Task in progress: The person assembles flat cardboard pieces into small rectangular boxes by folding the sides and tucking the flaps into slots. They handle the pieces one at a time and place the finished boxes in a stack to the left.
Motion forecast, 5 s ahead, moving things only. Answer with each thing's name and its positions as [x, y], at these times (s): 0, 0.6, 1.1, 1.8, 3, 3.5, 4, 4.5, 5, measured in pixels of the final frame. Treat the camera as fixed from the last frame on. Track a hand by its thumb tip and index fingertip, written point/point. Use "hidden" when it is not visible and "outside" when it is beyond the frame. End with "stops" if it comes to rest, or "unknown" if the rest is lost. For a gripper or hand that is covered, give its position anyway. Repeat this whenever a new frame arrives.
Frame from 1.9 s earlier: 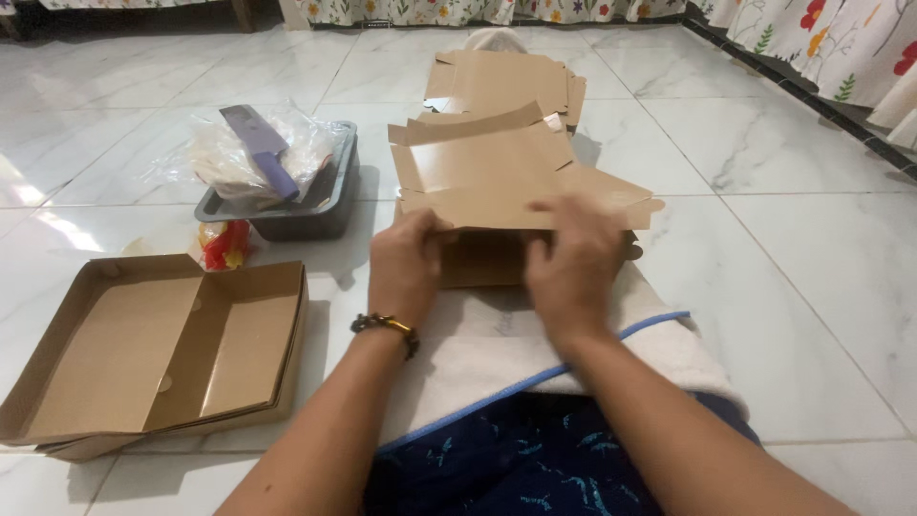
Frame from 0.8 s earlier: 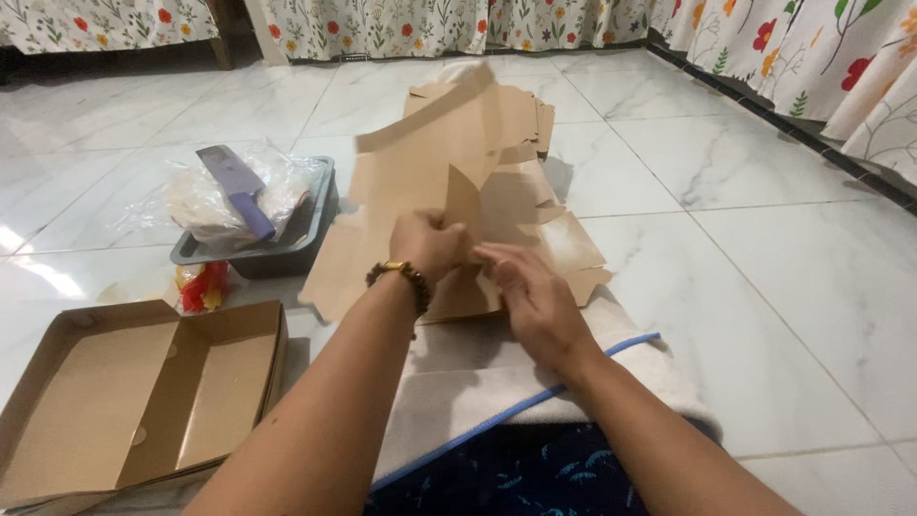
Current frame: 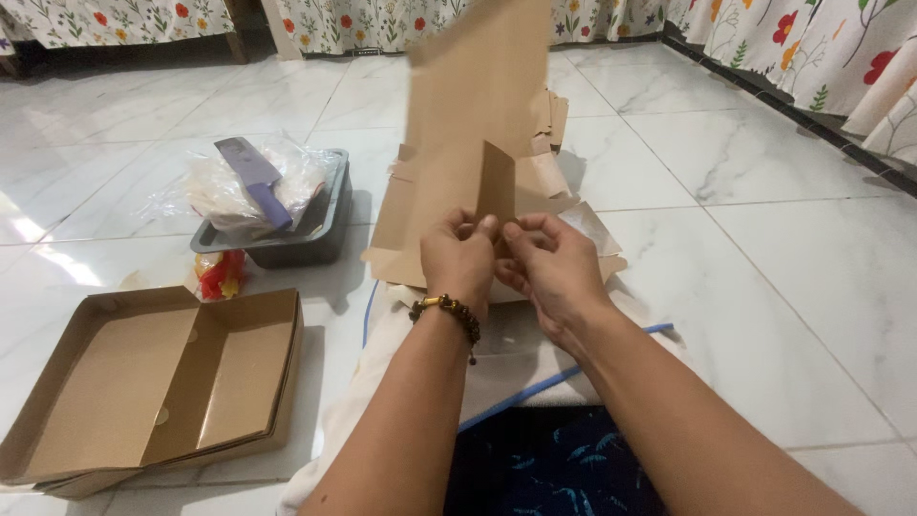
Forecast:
brown cardboard box blank: [470, 143] [455, 134] [434, 148] [429, 163] [505, 162] [456, 169] [454, 170] [471, 175] [479, 185]
left hand: [493, 220]/[491, 221] [488, 236]/[480, 233] [482, 230]/[482, 241] [495, 240]/[485, 247] [499, 270]/[498, 259] [491, 236]/[488, 231] [491, 240]/[484, 233] [478, 243]/[474, 239] [500, 273]/[504, 258]
right hand: [511, 229]/[512, 230] [508, 236]/[525, 236] [508, 231]/[516, 230] [536, 226]/[515, 270] [552, 210]/[540, 213] [512, 240]/[530, 227] [514, 245]/[537, 234] [523, 236]/[526, 223] [513, 273]/[520, 296]

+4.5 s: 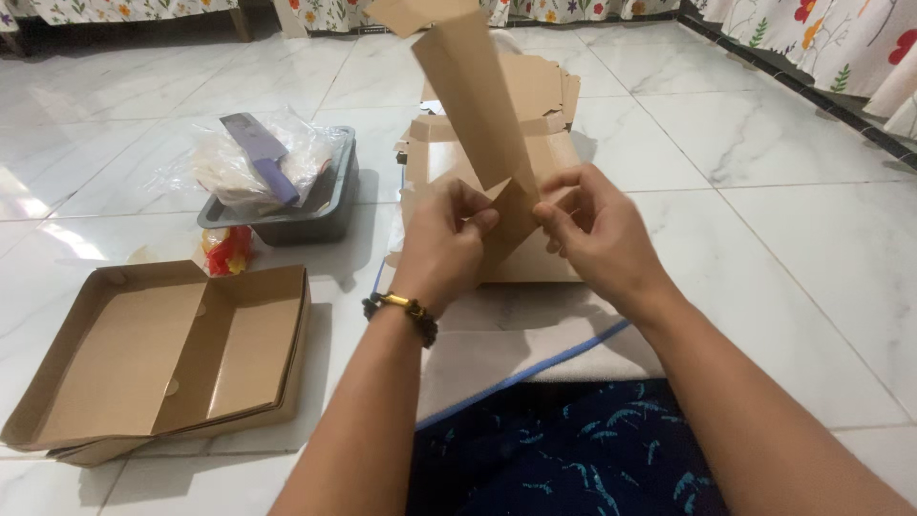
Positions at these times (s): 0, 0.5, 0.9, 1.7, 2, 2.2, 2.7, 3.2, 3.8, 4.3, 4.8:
brown cardboard box blank: [484, 143] [492, 154] [493, 156] [508, 165] [450, 138] [440, 152] [450, 197] [414, 198] [411, 225] [451, 108] [482, 127]
left hand: [490, 214]/[486, 211] [512, 244]/[516, 229] [520, 264]/[504, 240] [347, 252]/[390, 221] [414, 238]/[407, 230] [453, 164]/[449, 175] [563, 257]/[524, 214] [500, 154]/[497, 152] [418, 149]/[424, 153] [475, 141]/[480, 116] [495, 185]/[495, 176]
right hand: [537, 206]/[540, 194] [525, 246]/[531, 270] [520, 253]/[538, 288] [545, 236]/[554, 275] [549, 211]/[544, 193] [455, 270]/[489, 194] [571, 174]/[541, 201] [457, 256]/[455, 213] [474, 230]/[460, 190] [488, 179]/[490, 190] [523, 198]/[534, 197]

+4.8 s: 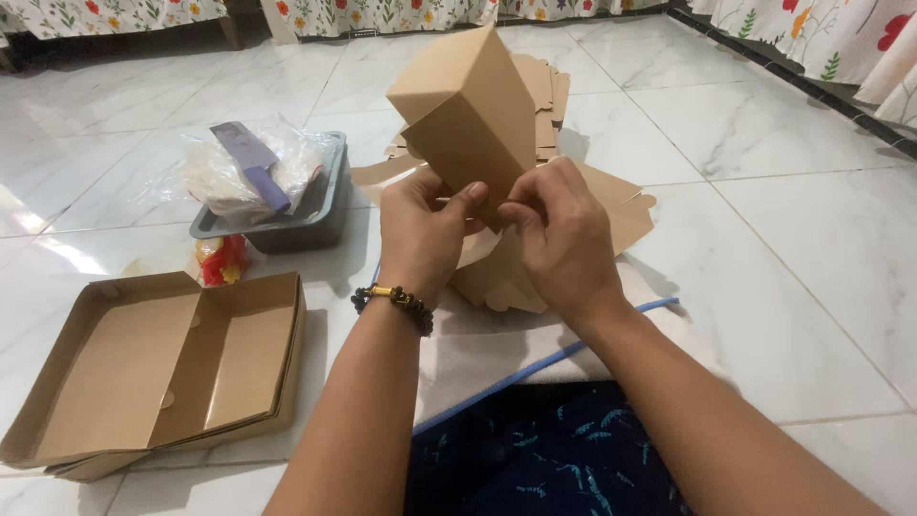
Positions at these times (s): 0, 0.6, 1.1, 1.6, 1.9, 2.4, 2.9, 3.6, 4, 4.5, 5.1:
brown cardboard box blank: [466, 129] [456, 116] [490, 119] [479, 132] [461, 173] [456, 176] [459, 164] [417, 189] [413, 181] [418, 231] [422, 226]
left hand: [482, 186]/[481, 177] [479, 193]/[485, 178] [488, 200]/[488, 183] [486, 208]/[482, 205] [471, 199]/[463, 210] [485, 203]/[489, 201] [495, 171]/[484, 159] [499, 256]/[505, 240] [481, 249]/[494, 239] [492, 218]/[485, 219] [490, 225]/[486, 233]
right hand: [509, 198]/[520, 197] [506, 192]/[514, 195] [512, 194]/[529, 191] [527, 203]/[518, 199] [515, 203]/[533, 196] [538, 188]/[517, 245] [535, 173]/[515, 225] [528, 205]/[525, 210] [546, 204]/[531, 215] [516, 205]/[528, 175] [510, 211]/[524, 178]

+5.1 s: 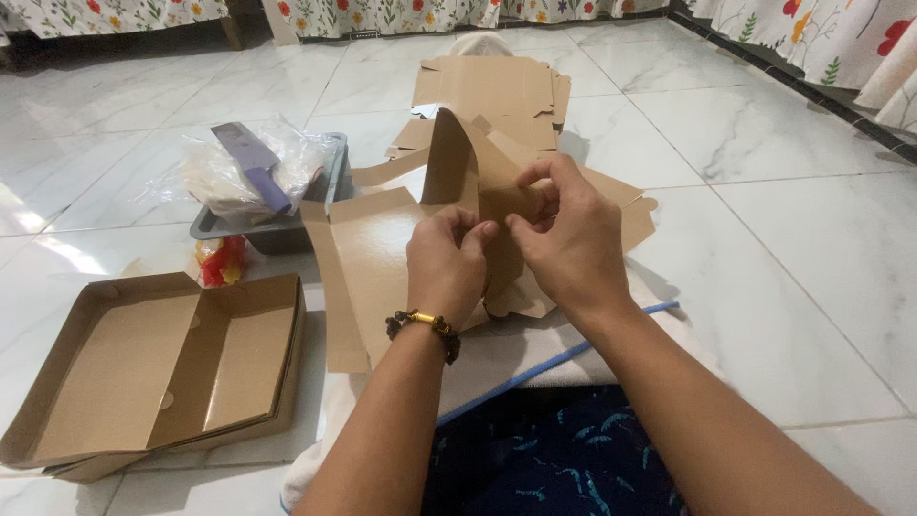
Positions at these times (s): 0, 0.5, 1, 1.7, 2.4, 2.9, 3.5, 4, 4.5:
brown cardboard box blank: [423, 229] [425, 227] [425, 221] [459, 188] [438, 181] [427, 174] [477, 266] [517, 185] [488, 166]
left hand: [491, 229]/[487, 236] [487, 226]/[470, 225] [477, 221]/[469, 225] [439, 165]/[423, 137] [441, 222]/[427, 212] [392, 225]/[403, 231] [391, 251]/[409, 260] [382, 180]/[383, 181] [514, 192]/[498, 186]
right hand: [511, 215]/[526, 183] [519, 198]/[523, 180] [517, 213]/[531, 222] [533, 191]/[538, 203] [513, 221]/[521, 174] [518, 228]/[510, 217] [579, 222]/[568, 218] [594, 232]/[621, 166] [522, 234]/[517, 170]

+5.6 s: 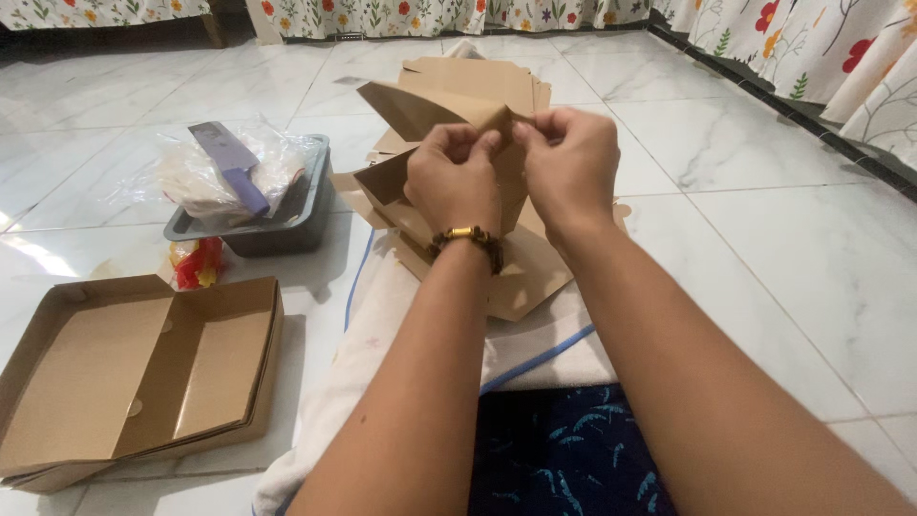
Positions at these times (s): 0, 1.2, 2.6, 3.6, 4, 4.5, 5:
brown cardboard box blank: [444, 158] [431, 164] [429, 173] [440, 157] [461, 205] [452, 198] [476, 127]
left hand: [491, 137]/[479, 137] [487, 168]/[491, 164] [513, 157]/[518, 161] [517, 173]/[497, 146] [369, 285]/[395, 286] [507, 273]/[490, 276] [511, 215]/[501, 214]
right hand: [516, 126]/[517, 128] [519, 168]/[542, 144] [503, 197]/[490, 152] [542, 195]/[504, 189] [622, 215]/[572, 242] [524, 249]/[509, 254] [539, 200]/[516, 207]

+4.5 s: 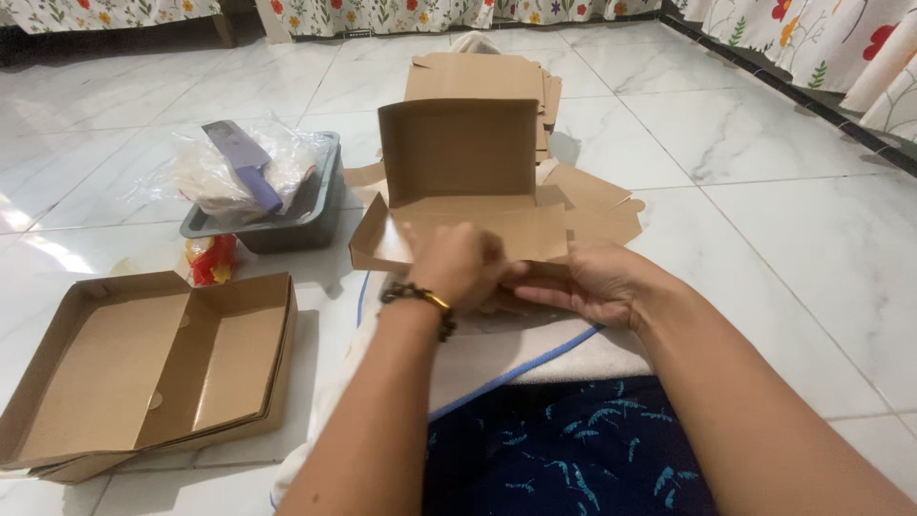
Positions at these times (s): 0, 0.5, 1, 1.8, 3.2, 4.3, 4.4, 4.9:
brown cardboard box blank: [461, 193] [485, 121] [407, 188] [425, 140] [390, 134] [357, 240] [357, 240] [326, 267]
left hand: [517, 268]/[500, 271] [521, 210]/[511, 209] [498, 217]/[476, 214] [505, 213]/[502, 219] [491, 197]/[503, 188] [486, 226]/[503, 194] [491, 225]/[507, 221] [370, 156]/[381, 149]
right hand: [534, 244]/[519, 249] [550, 194]/[526, 202] [522, 210]/[517, 211] [520, 211]/[519, 211] [494, 206]/[499, 191] [500, 228]/[491, 250] [498, 222]/[498, 237] [421, 256]/[437, 238]

